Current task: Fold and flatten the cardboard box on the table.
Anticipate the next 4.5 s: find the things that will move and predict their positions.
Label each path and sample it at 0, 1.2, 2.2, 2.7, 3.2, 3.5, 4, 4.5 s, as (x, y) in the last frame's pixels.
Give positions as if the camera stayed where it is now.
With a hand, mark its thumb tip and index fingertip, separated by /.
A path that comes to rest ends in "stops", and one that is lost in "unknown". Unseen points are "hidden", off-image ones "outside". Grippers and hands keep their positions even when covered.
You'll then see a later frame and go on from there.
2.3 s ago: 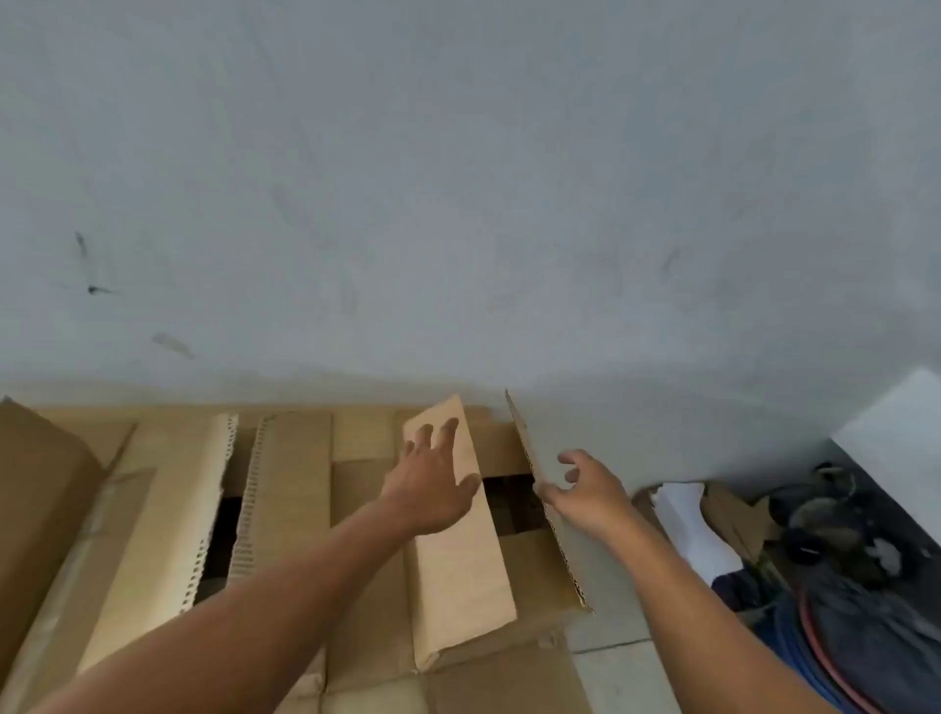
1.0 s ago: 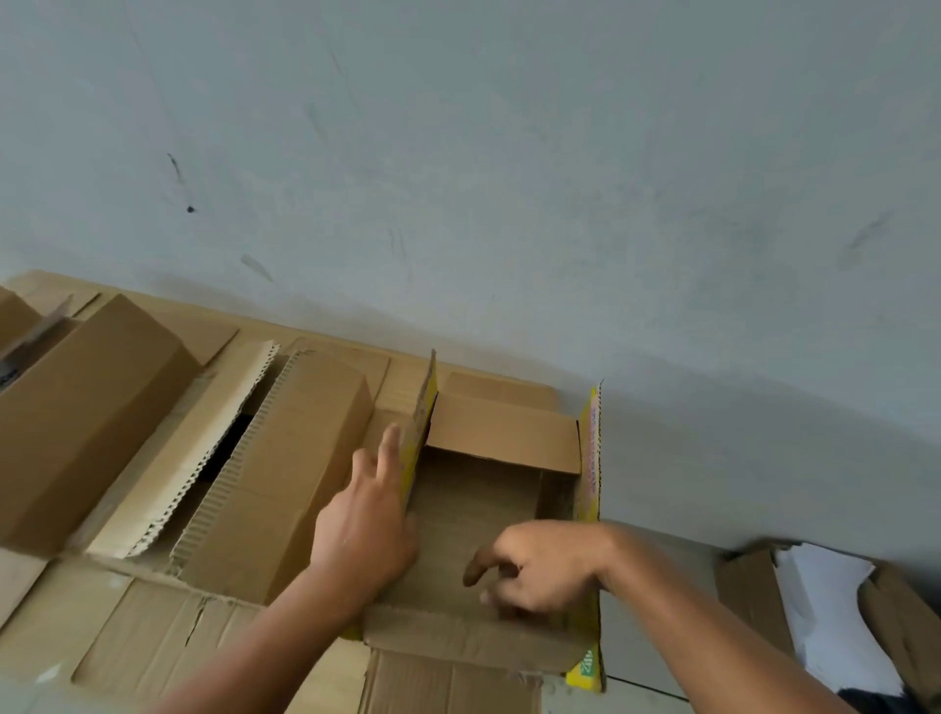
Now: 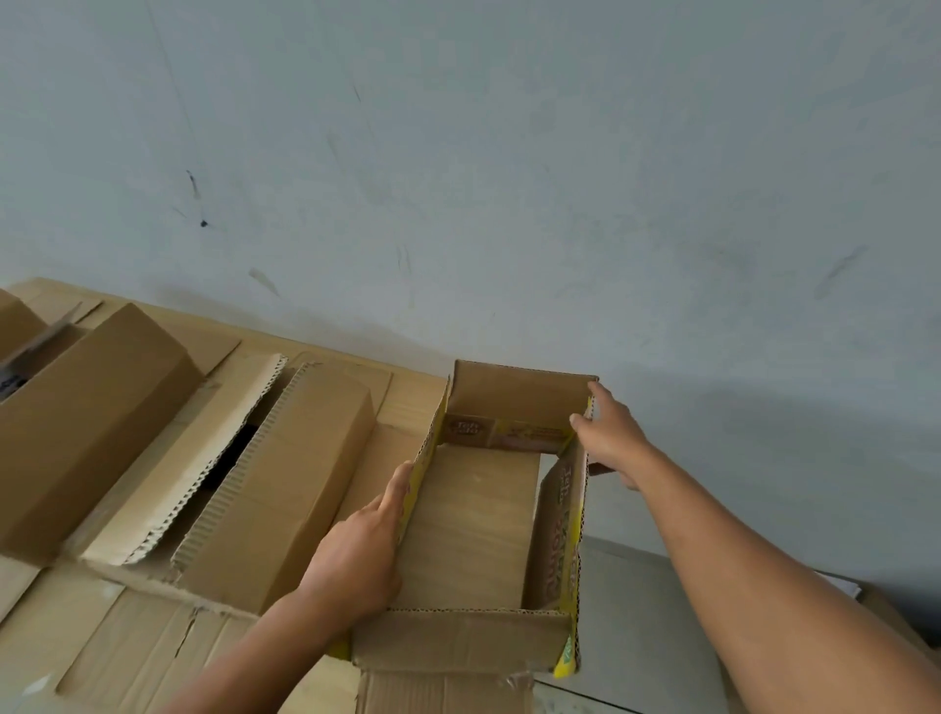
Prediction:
brown cardboard box with yellow printed inside: (485, 530) (520, 598) (477, 586) (450, 575) (458, 582) (463, 577) stops
left hand: (386, 555)/(402, 447) (500, 632)/(567, 553) (389, 496)/(408, 471) (387, 506)/(384, 485) (427, 555)/(421, 487) (435, 565)/(452, 501) (473, 557)/(461, 512) (473, 557)/(459, 509)
right hand: (581, 413)/(596, 379) (527, 520)/(533, 525) (657, 536)/(639, 510) (553, 562)/(546, 550) (489, 582)/(532, 520) (491, 580)/(530, 516) (479, 557)/(484, 515) (515, 579)/(537, 547)

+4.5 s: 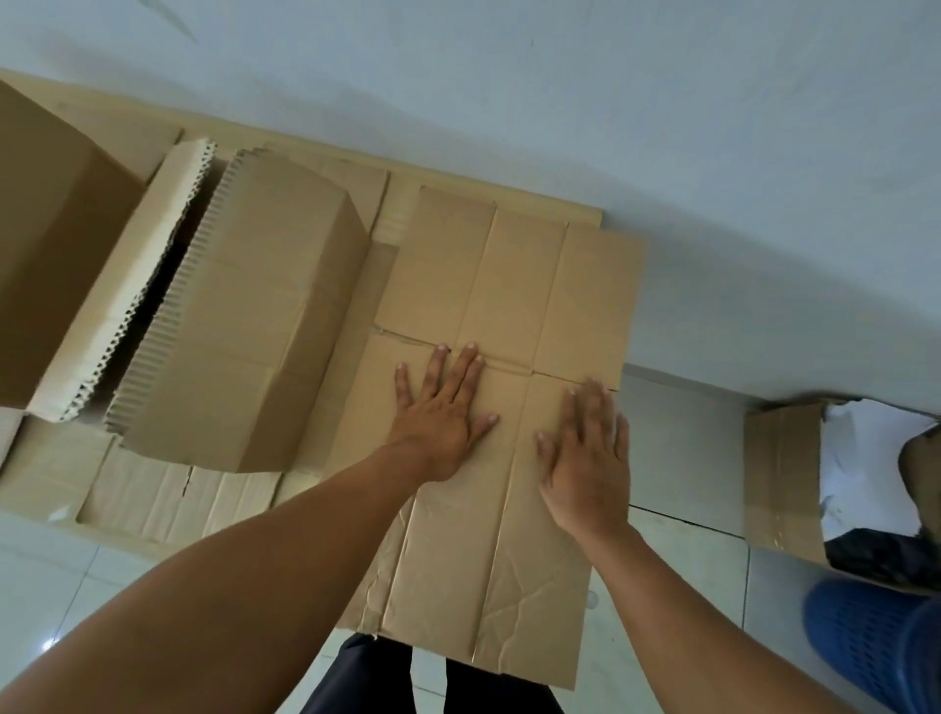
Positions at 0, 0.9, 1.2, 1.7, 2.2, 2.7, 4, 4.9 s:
brown cardboard box with yellow printed inside: (482, 424) (465, 460) (359, 464) outside outside outside outside (23, 304)
left hand: (494, 408)/(477, 351) (374, 440)/(360, 408) (235, 434)/(218, 400) outside outside outside outside (10, 299)/(12, 278)
right hand: (545, 432)/(574, 395) (584, 495)/(579, 478) (536, 519)/(527, 501) outside outside outside outside (62, 320)/(66, 323)

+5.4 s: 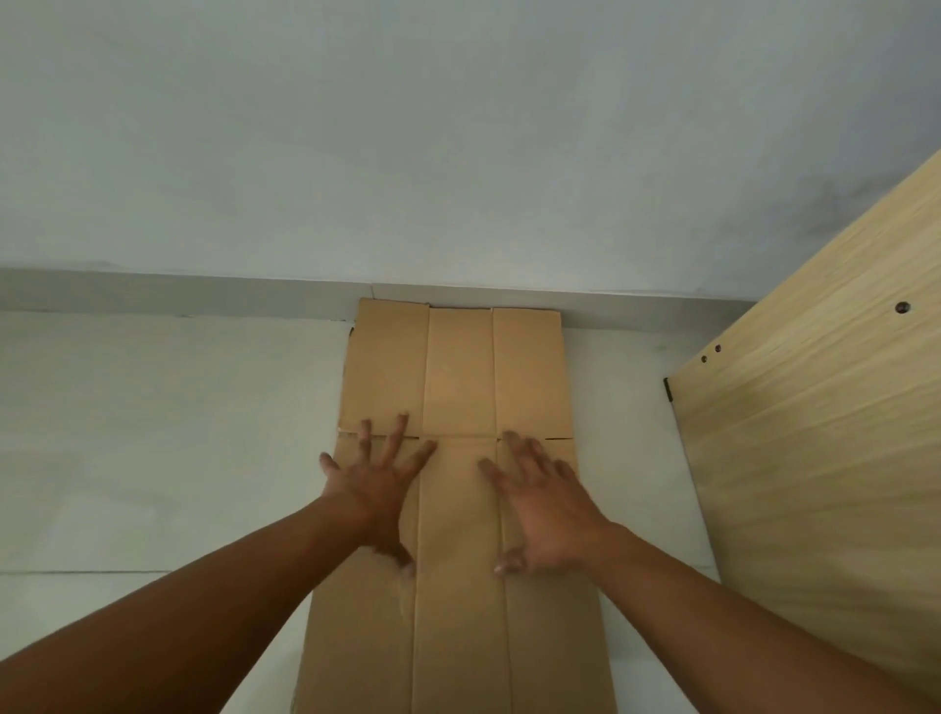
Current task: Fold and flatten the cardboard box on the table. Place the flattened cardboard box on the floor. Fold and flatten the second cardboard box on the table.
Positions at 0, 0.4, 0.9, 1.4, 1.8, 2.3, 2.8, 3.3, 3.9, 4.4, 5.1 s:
brown cardboard box with yellow printed inside: (459, 501) (455, 506) (516, 484) (516, 484) (516, 484) hidden hidden hidden hidden hidden hidden
left hand: (416, 567)/(430, 433) (407, 576)/(430, 444) outside/(468, 535) unknown
right hand: (494, 564)/(481, 447) (492, 572)/(466, 462) outside/(551, 646) unknown

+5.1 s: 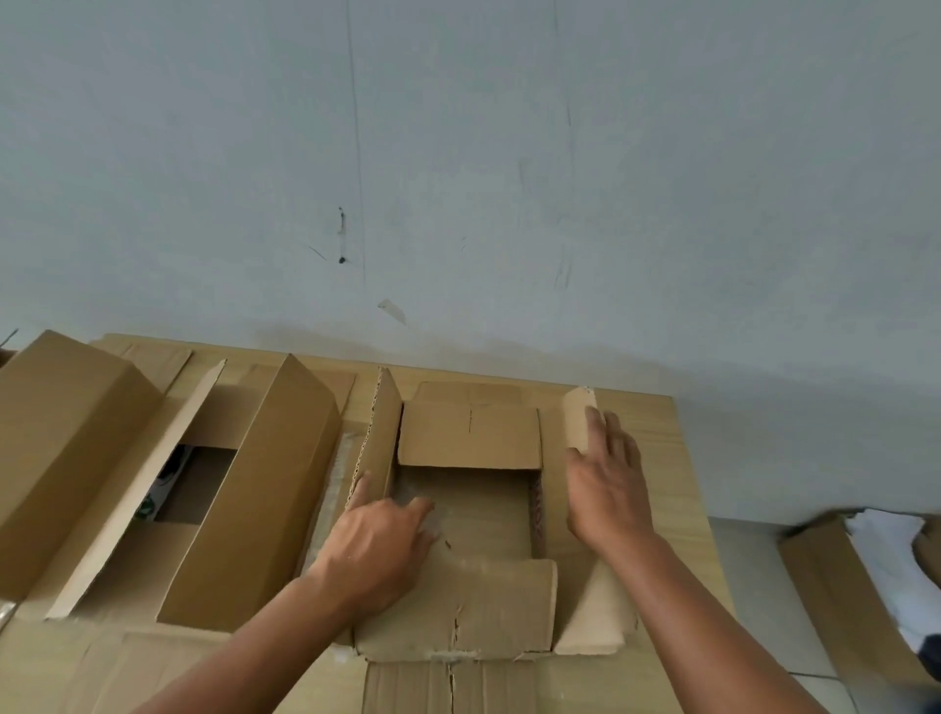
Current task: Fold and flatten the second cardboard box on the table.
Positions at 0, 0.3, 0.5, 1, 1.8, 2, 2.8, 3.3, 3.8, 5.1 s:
brown cardboard box with serrated flap edges: (478, 523) (464, 518) (467, 520) (472, 512) (489, 504) (520, 494) (583, 550) (567, 510) (517, 549) (504, 553)
left hand: (436, 516)/(436, 489) (424, 572)/(415, 487) (422, 572)/(396, 480) (419, 537)/(384, 470) (449, 554)/(425, 459) (490, 556)/(471, 456) (642, 643)/(655, 561) (472, 472)/(498, 503) (430, 531)/(422, 501) (500, 523)/(491, 479)
right hand: (583, 494)/(571, 469) (515, 479)/(529, 484) (508, 497)/(492, 452) (518, 429)/(512, 377) (584, 468)/(566, 401) (608, 430)/(608, 376) (627, 517)/(615, 464) (669, 548)/(659, 471) (618, 577)/(612, 521) (510, 523)/(524, 490)

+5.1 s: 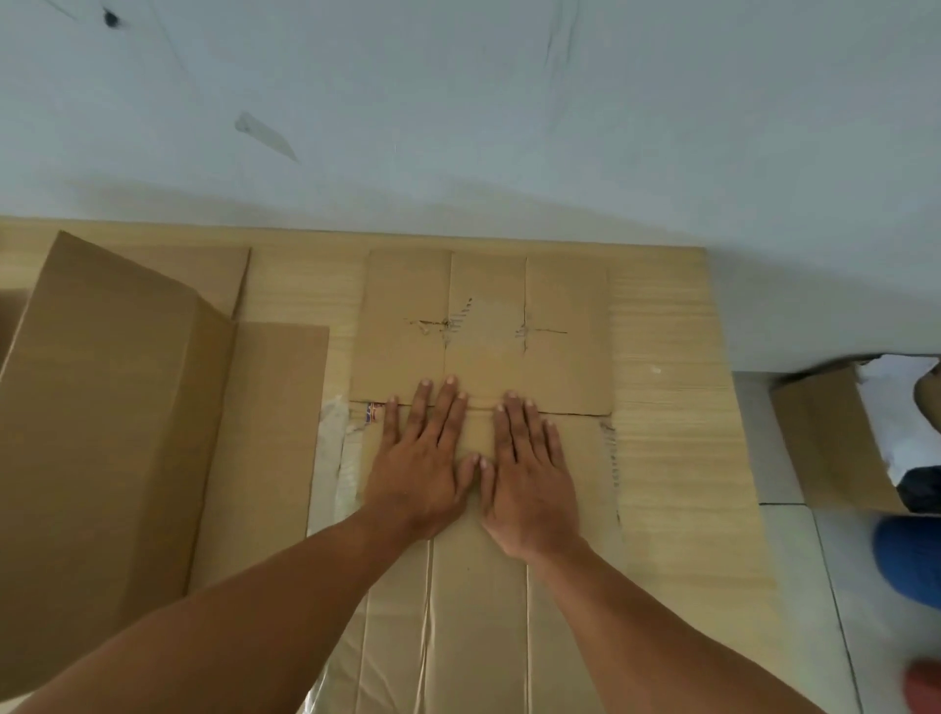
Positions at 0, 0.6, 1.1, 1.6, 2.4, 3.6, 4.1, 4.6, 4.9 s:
brown cardboard box with serrated flap edges: (482, 471) (484, 481) (480, 502) (480, 528) (353, 589) outside outside outside outside
left hand: (474, 450)/(458, 391) (474, 454)/(459, 389) (387, 502)/(325, 454) (389, 527)/(336, 488) (167, 554)/(138, 492) unknown
right hand: (486, 452)/(505, 403) (502, 465)/(525, 403) (574, 496)/(609, 472) (600, 510)/(613, 451) (560, 555)/(578, 462) outside outside outside outside

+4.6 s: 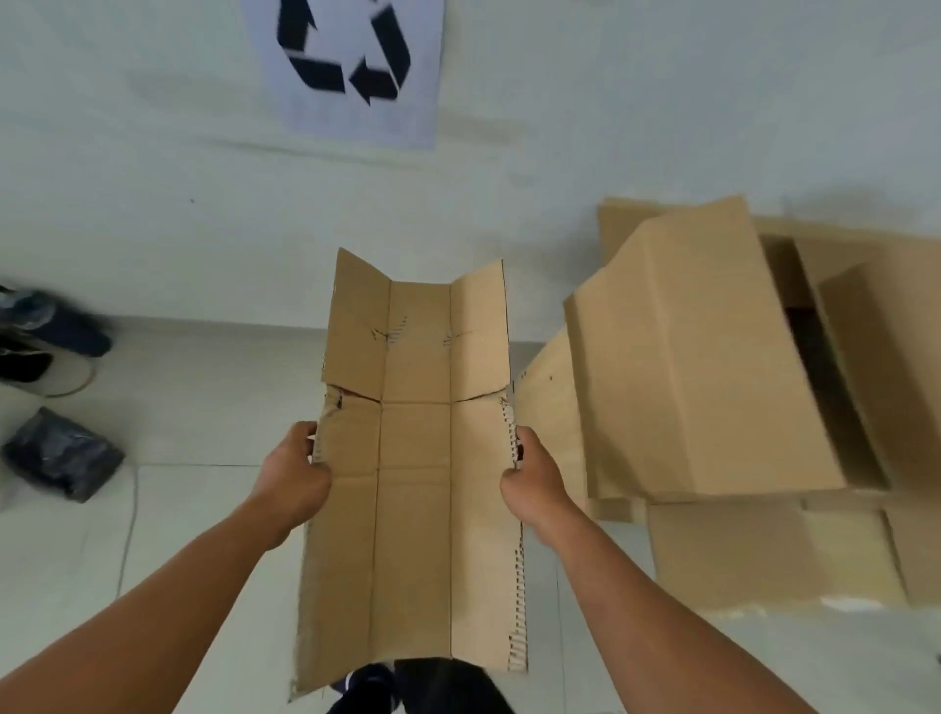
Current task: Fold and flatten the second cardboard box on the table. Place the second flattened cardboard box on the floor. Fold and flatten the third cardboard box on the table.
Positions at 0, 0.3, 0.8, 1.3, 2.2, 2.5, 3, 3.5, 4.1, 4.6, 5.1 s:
brown cardboard box with serrated flap edges: (415, 471) (405, 454) (403, 436) (397, 436) (395, 437) (396, 435) (395, 437) (416, 411) stops
left hand: (324, 462)/(323, 427) (332, 457)/(340, 434) (352, 437)/(353, 423) (345, 438)/(343, 429) (383, 467)/(388, 413) (383, 467)/(388, 413) (388, 462)/(390, 416) (391, 501)/(391, 455) (819, 606)/(814, 529) outside outside
right hand: (523, 479)/(497, 439) (480, 473)/(465, 444) (457, 446)/(449, 429) (450, 445)/(445, 435) (407, 463)/(404, 414) (409, 462)/(407, 411) (412, 459)/(410, 415) (429, 509)/(436, 496) outside/(865, 702) outside outside

